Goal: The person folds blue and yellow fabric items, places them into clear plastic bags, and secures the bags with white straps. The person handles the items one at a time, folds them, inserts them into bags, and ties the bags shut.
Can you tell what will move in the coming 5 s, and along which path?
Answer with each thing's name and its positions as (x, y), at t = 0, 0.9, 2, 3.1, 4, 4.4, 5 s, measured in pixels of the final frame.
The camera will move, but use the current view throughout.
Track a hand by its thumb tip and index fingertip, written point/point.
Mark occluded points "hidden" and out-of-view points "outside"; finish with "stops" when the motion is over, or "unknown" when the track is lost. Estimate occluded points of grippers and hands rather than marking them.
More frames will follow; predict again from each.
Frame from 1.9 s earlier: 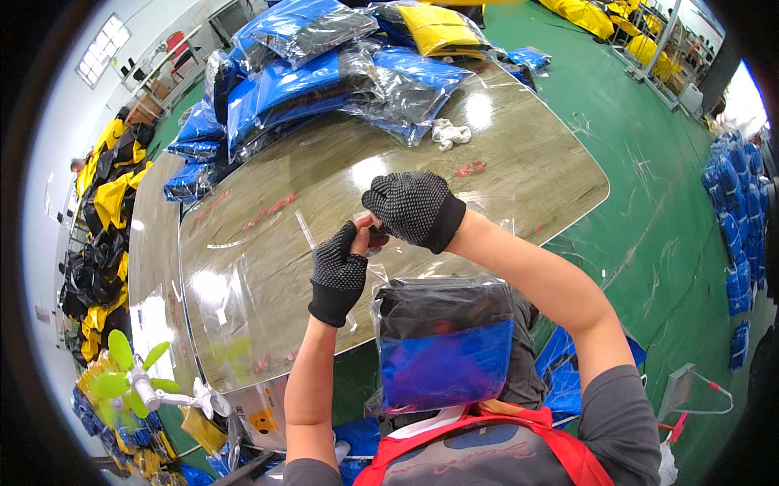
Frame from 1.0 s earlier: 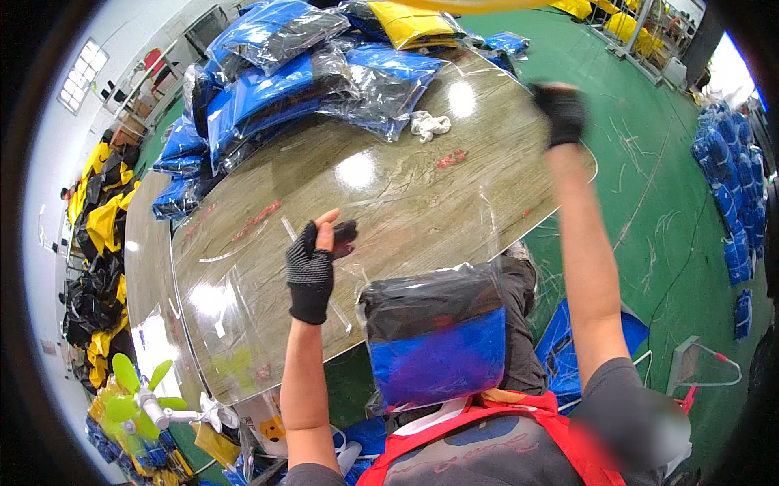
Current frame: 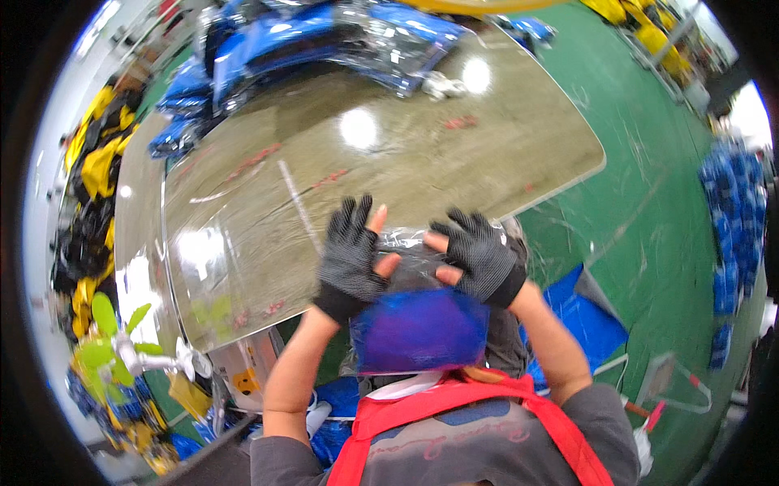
bagged blue and black folded fabric: (420, 306) (234, 120) hidden hidden (294, 40) stops
stack of clear plastic bags: hidden hidden (275, 257) hidden (271, 315) (281, 412) (422, 311)
left hand: (386, 249)/(375, 206) (343, 335)/(348, 333) (295, 277)/(294, 274) (283, 270)/(280, 269) (251, 305)/(251, 304) (289, 433)/(289, 425) (368, 372)/(375, 357)
right hand: (440, 274)/(438, 239) (269, 139)/(268, 127) (259, 319)/(221, 307) (257, 321)/(221, 306) (260, 328)/(224, 311) (280, 342)/(276, 318) (484, 326)/(476, 286)

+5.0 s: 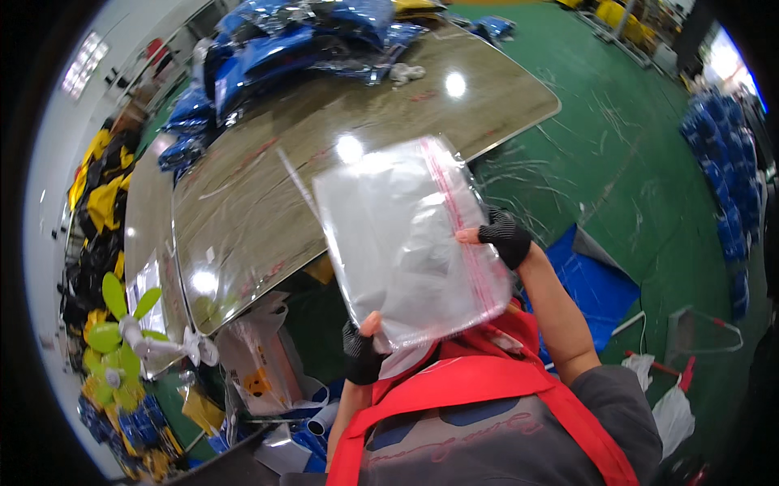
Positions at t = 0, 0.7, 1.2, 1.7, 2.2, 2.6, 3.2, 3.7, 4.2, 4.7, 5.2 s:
stack of clear plastic bags: (408, 243) (414, 250) (403, 238) (419, 265) (423, 259) (419, 256) (418, 252) (421, 248) (426, 266) (407, 265) (411, 251)
left hand: (367, 319)/(373, 307) (375, 269)/(374, 259) (379, 271)/(388, 260) (337, 300)/(348, 291) (405, 304)/(396, 290) (504, 313)/(490, 278) (504, 289)/(472, 268) (490, 283)/(476, 278) (343, 267)/(342, 270) (310, 280)/(312, 274) (318, 295)/(312, 289)
right hand: (465, 240)/(454, 213) (454, 234)/(456, 212) (439, 233)/(432, 221) (520, 288)/(506, 279) (520, 273)/(528, 249) (514, 283)/(504, 274) (501, 297)/(500, 261) (509, 298)/(492, 259) (505, 273)/(506, 259) (508, 271)/(505, 264) (523, 244)/(525, 226)

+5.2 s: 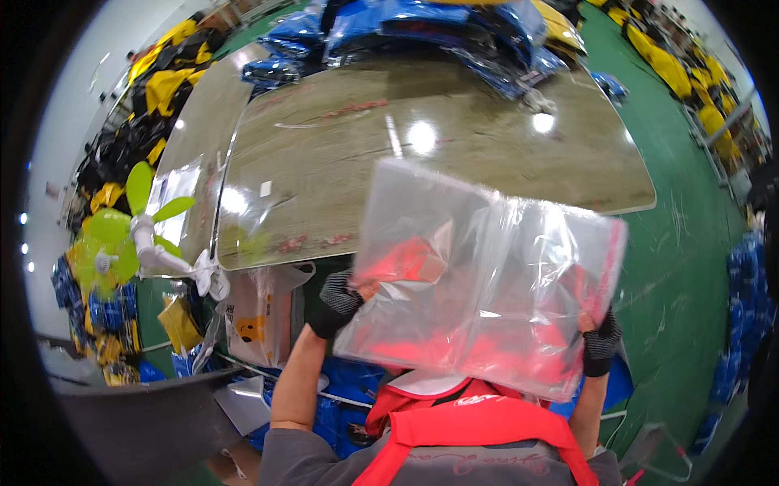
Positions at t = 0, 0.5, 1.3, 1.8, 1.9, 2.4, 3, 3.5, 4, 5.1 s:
stack of clear plastic bags: (481, 279) (323, 194) (308, 234) stops
blue tarp bag with black handle: (615, 383) (615, 383) (615, 383) (615, 383) (615, 383) (615, 383) (615, 383) (615, 383) (615, 383) (564, 357)
left hand: (371, 286)/(365, 276) (244, 230)/(241, 230) (461, 269)/(463, 232) (542, 212)/(564, 186) (545, 219)/(560, 185) (544, 213)/(557, 175) (541, 243)/(560, 238) (580, 166)/(594, 154) (664, 238)/(672, 242) (619, 300)/(621, 296)
right hand: (582, 315)/(589, 299) (386, 162)/(395, 155) (546, 319)/(564, 301) (543, 352)/(553, 362) (543, 360)/(552, 379) (618, 284)/(625, 284) (356, 429)/(349, 426) (524, 383)/(516, 380) (623, 320)/(627, 332) (428, 338)/(415, 345)

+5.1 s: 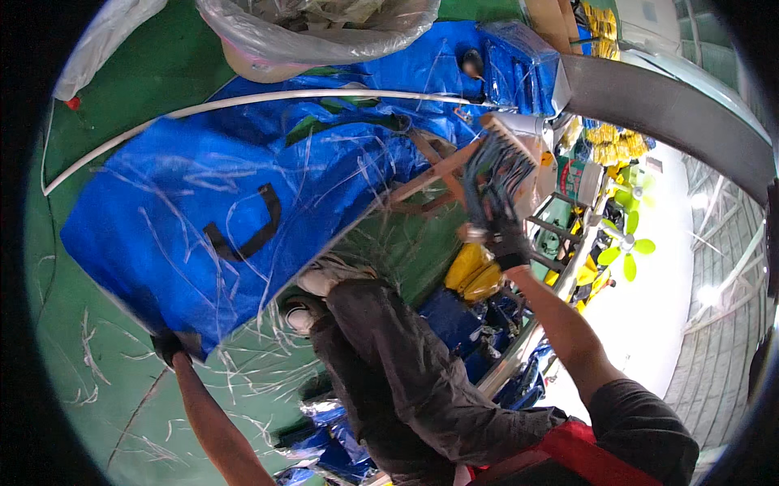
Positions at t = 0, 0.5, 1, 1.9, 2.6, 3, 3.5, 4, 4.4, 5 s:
wooden folding stool with woven seat: (469, 176) (489, 211) (449, 223) (481, 222) (472, 219) (462, 213) (454, 220) stops
blue tarp bag with black handle: (213, 225) (191, 244) (217, 220) stops
orange thread snips: (464, 115) (464, 115) (464, 115) (464, 115) (464, 115) (464, 115) (464, 115) (451, 124) (553, 136) hidden
left hand: (158, 326)/(153, 328) (145, 351)/(143, 353) (186, 306)/(164, 298) (294, 249)/(286, 217) (271, 312)/(249, 285) (489, 245)/(485, 209) (455, 126)/(450, 118) (438, 129)/(438, 123) (529, 149)/(522, 138) outside
right hand: (484, 236)/(488, 223) (533, 252)/(536, 237) (460, 281)/(461, 262) (506, 268)/(509, 256) (468, 187)/(473, 180) (493, 231)/(501, 224) (475, 217)/(495, 211) (486, 217)/(490, 217) (516, 207)/(508, 202) (615, 93)/(594, 87)

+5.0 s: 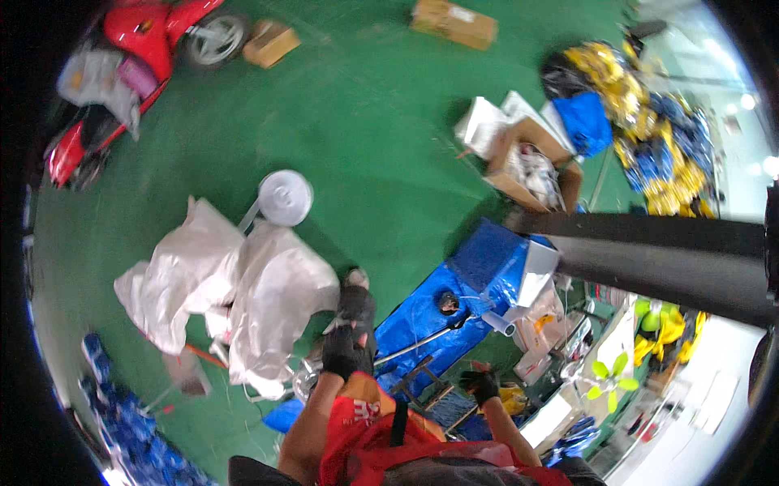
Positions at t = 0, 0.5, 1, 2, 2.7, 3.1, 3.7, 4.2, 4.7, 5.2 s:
roll of white strap: (285, 197) (285, 197) (285, 197) (297, 253) outside outside outside outside outside outside
left hand: (364, 337)/(356, 327) (288, 272)/(284, 272) (311, 213)/(324, 224) (287, 285)/(308, 286) outside outside outside outside outside outside
right hand: (485, 365)/(471, 363) (489, 237)/(488, 240) (270, 174)/(273, 172) (288, 211)/(287, 193) outside outside outside outside outside outside

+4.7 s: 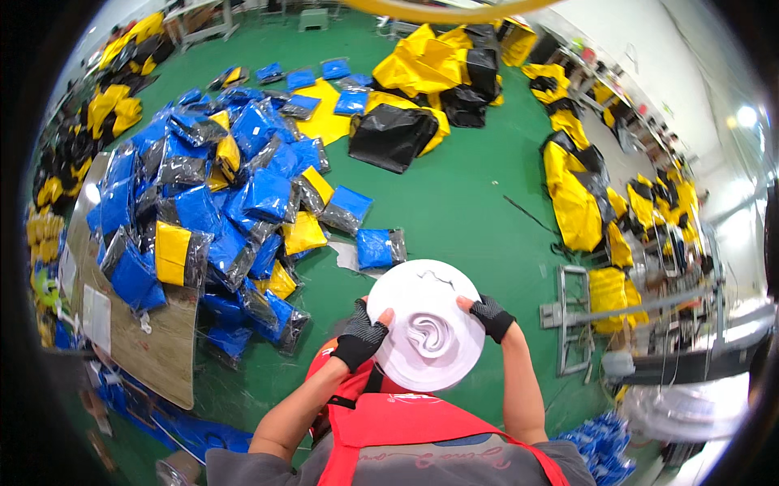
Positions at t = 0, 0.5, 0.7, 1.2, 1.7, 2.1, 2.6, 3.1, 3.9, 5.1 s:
roll of white strap: (426, 324) (441, 210) (441, 187) (417, 178) (406, 188) stops
white scrap strip: (346, 255) (346, 255) (346, 255) (346, 255) (339, 252) (372, 344) (386, 335) (386, 335) hidden hidden
bagged blue and black folded fabric: (380, 248) (380, 248) (380, 248) (380, 248) (380, 248) (380, 248) (378, 250) (382, 239) (310, 223) (310, 223)
left hand: (391, 312)/(370, 300) (417, 212)/(406, 219) (427, 196)/(420, 202) (418, 192)/(416, 199) (332, 253)/(325, 253) (343, 352)/(334, 356) (374, 265)/(357, 280) (383, 261)/(380, 267) (389, 189)/(381, 180) (319, 221)/(317, 223)
right hand: (458, 299)/(456, 301) (442, 174)/(443, 182) (436, 160)/(435, 162) (408, 167)/(403, 166) (409, 176)/(400, 164) (367, 177)/(366, 174) (350, 191)/(347, 180) (372, 202)/(370, 193) (378, 175)/(378, 176) (415, 147)/(408, 136)

